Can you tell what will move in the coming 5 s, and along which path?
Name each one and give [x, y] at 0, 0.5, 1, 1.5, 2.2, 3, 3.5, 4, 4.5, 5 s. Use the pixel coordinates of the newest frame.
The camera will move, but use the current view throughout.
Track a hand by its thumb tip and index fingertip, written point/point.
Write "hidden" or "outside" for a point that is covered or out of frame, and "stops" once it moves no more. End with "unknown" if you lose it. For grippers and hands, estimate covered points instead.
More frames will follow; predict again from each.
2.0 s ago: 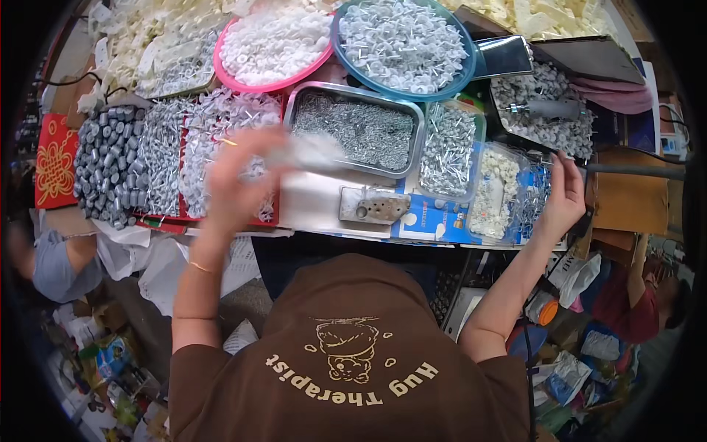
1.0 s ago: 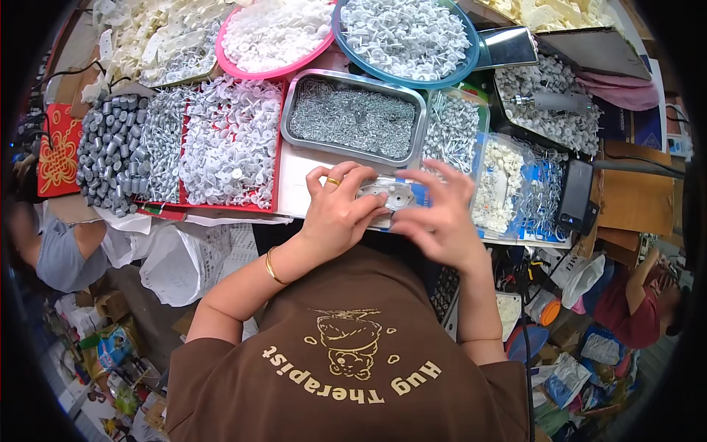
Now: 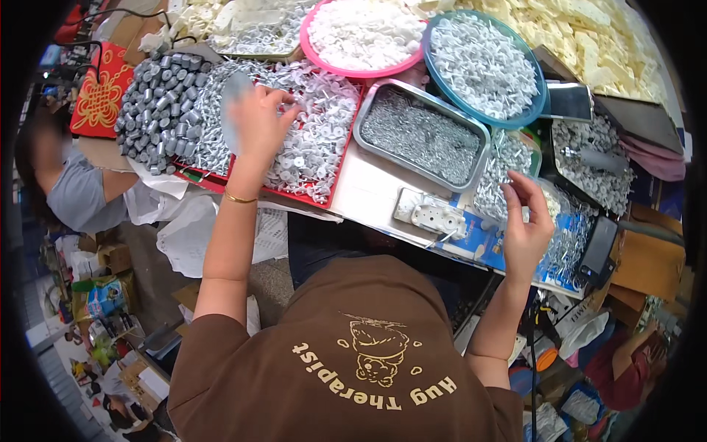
small white gear on shaft: hidden hidden hidden hidden [493, 185] [429, 186] hidden hidden hidden hidden
left hand: [294, 107]/[286, 103] [277, 98]/[281, 96] [431, 214]/[432, 207] [436, 219]/[434, 214] [345, 48]/[341, 43] [413, 181]/[420, 171] [427, 215]/[425, 207] [374, 105]/[376, 98] [290, 34]/[286, 28] [423, 172]/[425, 164]
right hand: [509, 187]/[512, 179] [454, 217]/[459, 213] [505, 131]/[511, 131] [499, 73]/[506, 72] [500, 187]/[501, 178] [438, 184]/[445, 180] [453, 152]/[462, 152] [473, 163]/[478, 157] [487, 177]/[493, 172] [452, 174]/[445, 164]

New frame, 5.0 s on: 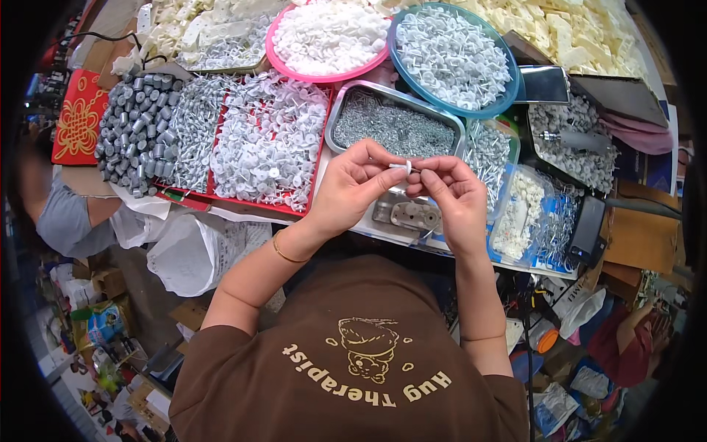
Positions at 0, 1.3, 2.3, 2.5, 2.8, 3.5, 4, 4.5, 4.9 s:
left hand: [397, 172]/[399, 164] [284, 143]/[290, 135] [188, 128]/[184, 123] [193, 128]/[189, 124] [217, 130]/[215, 122] [381, 210]/[386, 201] [389, 213]/[396, 211] [390, 215]/[394, 216] [397, 229]/[401, 226]
right hand: [427, 171]/[419, 162] [434, 214]/[435, 182] [542, 123]/[555, 120] [541, 120]/[552, 118] [539, 118]/[552, 115] [428, 232]/[433, 229] [419, 222]/[425, 214] stops

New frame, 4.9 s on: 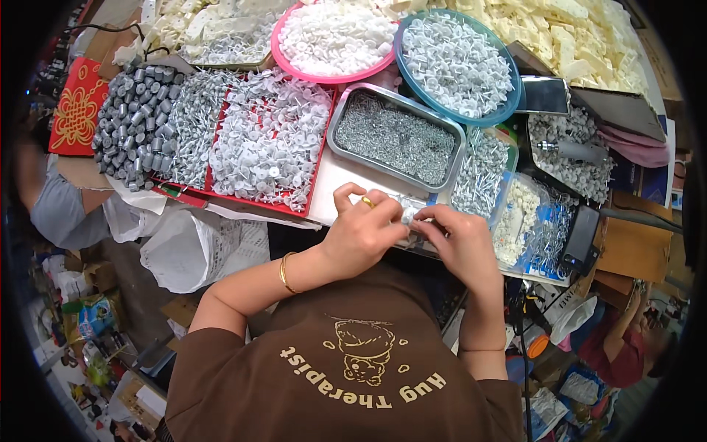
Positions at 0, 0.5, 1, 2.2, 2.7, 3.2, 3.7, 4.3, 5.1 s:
white plastic gearbox cover: hidden [419, 6] [433, 3] [498, 207] [503, 221] [473, 221] [421, 215] [415, 219] [416, 218]
left hand: [395, 232]/[399, 230] [305, 162]/[301, 144] [140, 127]/[128, 116] [429, 238]/[439, 216] [424, 234]/[440, 216] [425, 234]/[450, 209] [392, 227]/[391, 209] [401, 237]/[404, 205] [392, 235]/[409, 208]
right hand: [421, 223]/[425, 217] [435, 4]/outside [452, 5]/[457, 1] [497, 199]/[485, 194] [501, 215]/[490, 208] [488, 223]/[477, 220] [424, 229]/[441, 203] [418, 238]/[424, 208] [428, 236]/[433, 211]

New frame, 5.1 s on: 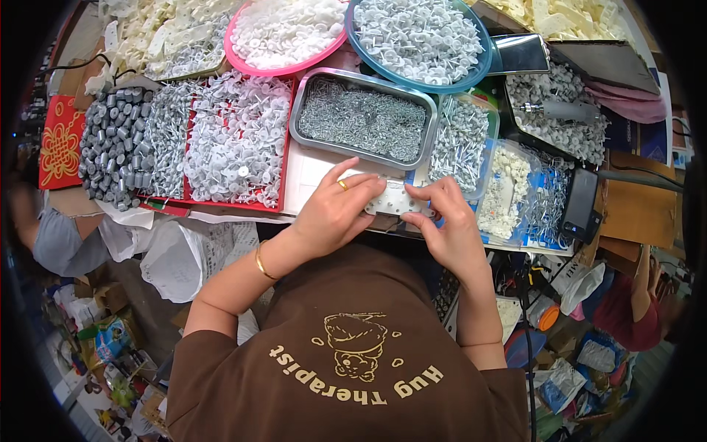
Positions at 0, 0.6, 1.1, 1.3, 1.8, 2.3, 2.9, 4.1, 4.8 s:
left hand: [371, 219]/[384, 188] [385, 214]/[381, 188] [383, 213]/[374, 189] [383, 212]/[376, 187] [372, 212]/[381, 187] [351, 128]/[345, 126] [344, 117]/[337, 120] [368, 197]/[367, 193] [374, 212]/[368, 210]
right hand: [408, 216]/[410, 189] [391, 242]/[406, 224] [430, 201]/[428, 201] [438, 193]/[435, 193] [508, 177]/[514, 174] [438, 217]/[444, 209] [432, 163]/[438, 159] [419, 151]/[428, 151] [411, 144]/[415, 139]

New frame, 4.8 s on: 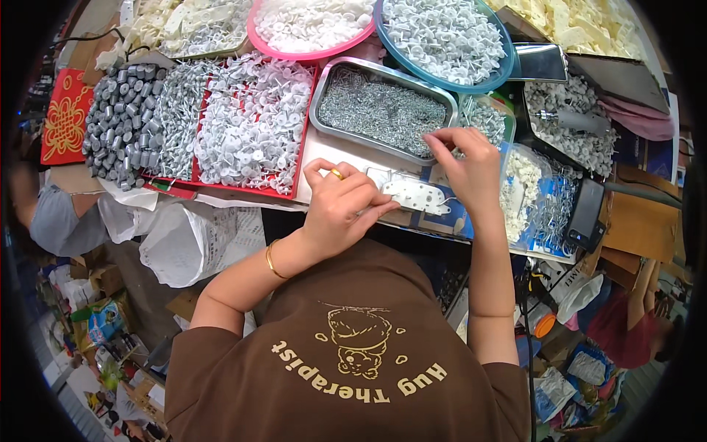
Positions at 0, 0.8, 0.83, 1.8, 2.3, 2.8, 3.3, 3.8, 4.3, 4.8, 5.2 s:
gray electric screwdriver: [579, 122] [579, 122] [579, 122] [617, 119] [599, 181] [572, 241] [550, 228] [552, 212] [517, 198] [451, 198] [457, 227]
white plastic gearbox cover: [414, 196] [414, 196] [414, 196] [414, 196] [414, 196] [435, 198] [435, 199] [435, 200] [408, 192] [405, 191] [402, 191]
left hand: [391, 205]/[384, 203] [376, 119]/[372, 120] [380, 126]/[375, 127] [377, 122]/[367, 120] [367, 114]/[358, 114] [433, 221]/[427, 215] [432, 214]/[438, 200] [431, 216]/[435, 191] [395, 211]/[393, 177] [394, 207]/[392, 181] [391, 212]/[394, 185]
right hand: [430, 140]/[435, 135] [443, 191]/[450, 196] [446, 189]/[453, 194] [591, 108]/[634, 136] [605, 168]/[567, 150] [572, 244]/[511, 176] [521, 227]/[487, 185] [533, 206]/[493, 173] [457, 208]/[443, 170] [371, 224]/[384, 179] [372, 256]/[383, 209]

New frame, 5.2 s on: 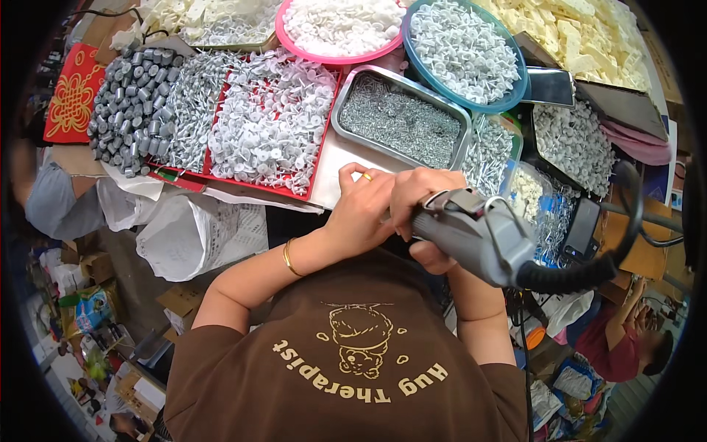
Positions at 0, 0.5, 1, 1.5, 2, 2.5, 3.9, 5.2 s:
gray electric screwdriver: [471, 234] [498, 226] [602, 158] [579, 145] stops
white plastic gearbox cover: [409, 199] [405, 198] [279, 185] hidden hidden hidden hidden hidden
white plastic gearbox base: hidden hidden hidden hidden hidden [410, 200] [425, 206] [418, 205]
left hand: [399, 219]/[405, 193] [398, 218]/[411, 185] [246, 189]/[268, 159] [226, 116]/[225, 105] outside [374, 209]/[395, 195] [412, 215]/[418, 192] [261, 101]/[256, 97]
right hand: [398, 258]/[403, 215] [445, 225]/[441, 198] [607, 153]/[602, 150] [548, 209]/[554, 210] [547, 211]/[553, 211] [562, 202]/[563, 203] [472, 194]/[472, 201] [497, 179]/[500, 174]

